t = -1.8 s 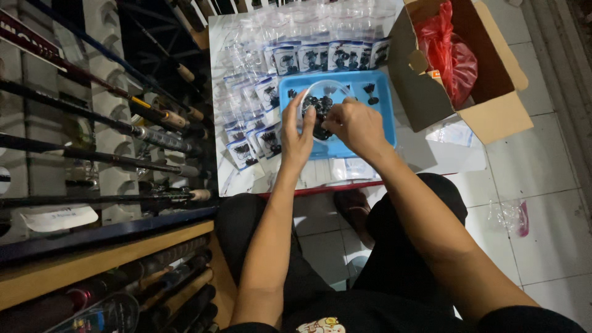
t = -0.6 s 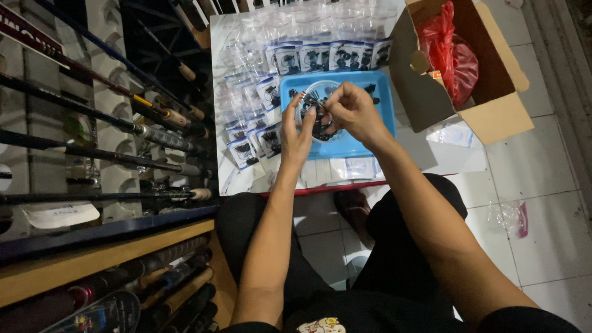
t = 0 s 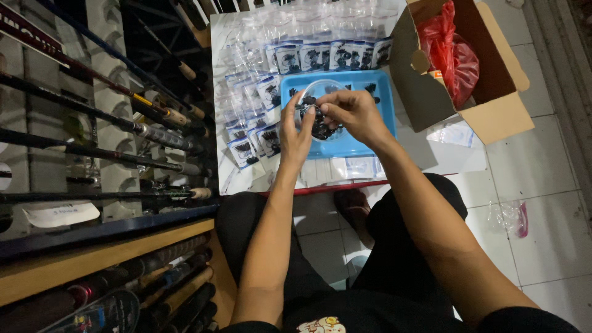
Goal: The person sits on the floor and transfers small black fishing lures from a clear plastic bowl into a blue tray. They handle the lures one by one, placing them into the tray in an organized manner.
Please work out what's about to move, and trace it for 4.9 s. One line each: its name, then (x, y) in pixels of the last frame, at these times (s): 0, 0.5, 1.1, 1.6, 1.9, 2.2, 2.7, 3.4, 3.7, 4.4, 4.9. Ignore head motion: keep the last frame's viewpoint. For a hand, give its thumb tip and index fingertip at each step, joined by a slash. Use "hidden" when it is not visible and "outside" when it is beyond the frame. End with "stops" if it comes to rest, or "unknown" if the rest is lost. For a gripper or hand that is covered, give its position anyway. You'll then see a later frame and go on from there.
clear plastic bowl of lures: (324, 108) (326, 111) (313, 106) (295, 90) (272, 93) (269, 96) (272, 96) (288, 100) (289, 97) (300, 105) (315, 113)
small black fishing lure: hidden (319, 109) (336, 96) (358, 108) (343, 122) (338, 128) hidden hidden hidden hidden hidden
left hand: (311, 108)/(302, 89) (312, 106)/(307, 89) (293, 98)/(289, 86) (270, 95)/(266, 76) (247, 102)/(241, 84) (246, 104)/(240, 86) (249, 106)/(243, 86) (266, 97)/(257, 83) (266, 98)/(259, 83) (277, 100)/(276, 82) (298, 106)/(297, 89)
right hand: (322, 108)/(318, 102) (320, 112)/(318, 107) (348, 102)/(344, 93) (360, 116)/(363, 112) (351, 127)/(349, 110) (348, 128)/(347, 111) (340, 121)/(346, 113) (343, 115)/(342, 110) (334, 120)/(340, 112) (315, 94)/(309, 94) (315, 118)/(315, 112)

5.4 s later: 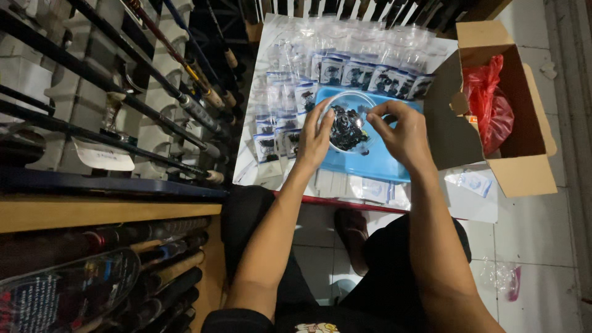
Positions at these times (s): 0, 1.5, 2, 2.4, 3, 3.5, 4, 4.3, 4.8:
clear plastic bowl of lures: (349, 121) (329, 106) (331, 108) (335, 111) (365, 137) (354, 125) (346, 116) (338, 112) (334, 109)
small black fishing lure: (363, 113) (369, 147) (364, 149) hidden hidden hidden hidden hidden hidden
small black fishing lure: hidden hidden hidden hidden (356, 122) (363, 118) (368, 122) (363, 118) (367, 114)
left hand: (332, 110)/(333, 97) (304, 98)/(305, 84) (308, 98)/(307, 83) (314, 102)/(312, 89) (354, 126)/(357, 112) (336, 114)/(340, 100) (323, 106)/(324, 92) (315, 105)/(316, 90) (311, 103)/(310, 88)
right hand: (368, 118)/(369, 116) (368, 147)/(372, 147) (359, 150)/(367, 149) (378, 128)/(382, 126) (362, 132)/(357, 129) (374, 118)/(366, 114) (387, 125)/(377, 119) (375, 126)/(373, 121) (377, 126)/(371, 112)

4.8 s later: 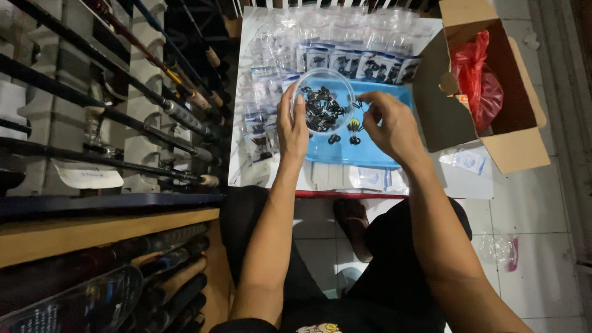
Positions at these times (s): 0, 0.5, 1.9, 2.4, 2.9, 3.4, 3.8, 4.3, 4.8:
clear plastic bowl of lures: (323, 101) (310, 95) (299, 91) (298, 92) (309, 102) (310, 103) (306, 101) (342, 122) (359, 133)
small black fishing lure: (357, 104) (378, 126) (373, 137) (373, 137) hidden hidden hidden hidden hidden
left hand: (299, 97)/(296, 81) (284, 95)/(282, 79) (270, 95)/(268, 78) (269, 95)/(266, 78) (288, 93)/(287, 79) (288, 93)/(288, 77) (280, 94)/(282, 81) (314, 111)/(324, 97) (338, 123)/(340, 110)
right hand: (368, 114)/(360, 100) (390, 134)/(385, 120) (391, 98)/(403, 115) (391, 106)/(403, 116) (321, 95)/(313, 94) (309, 98)/(311, 98) (304, 87)/(319, 98) (351, 119)/(355, 101) (374, 129)/(368, 114)

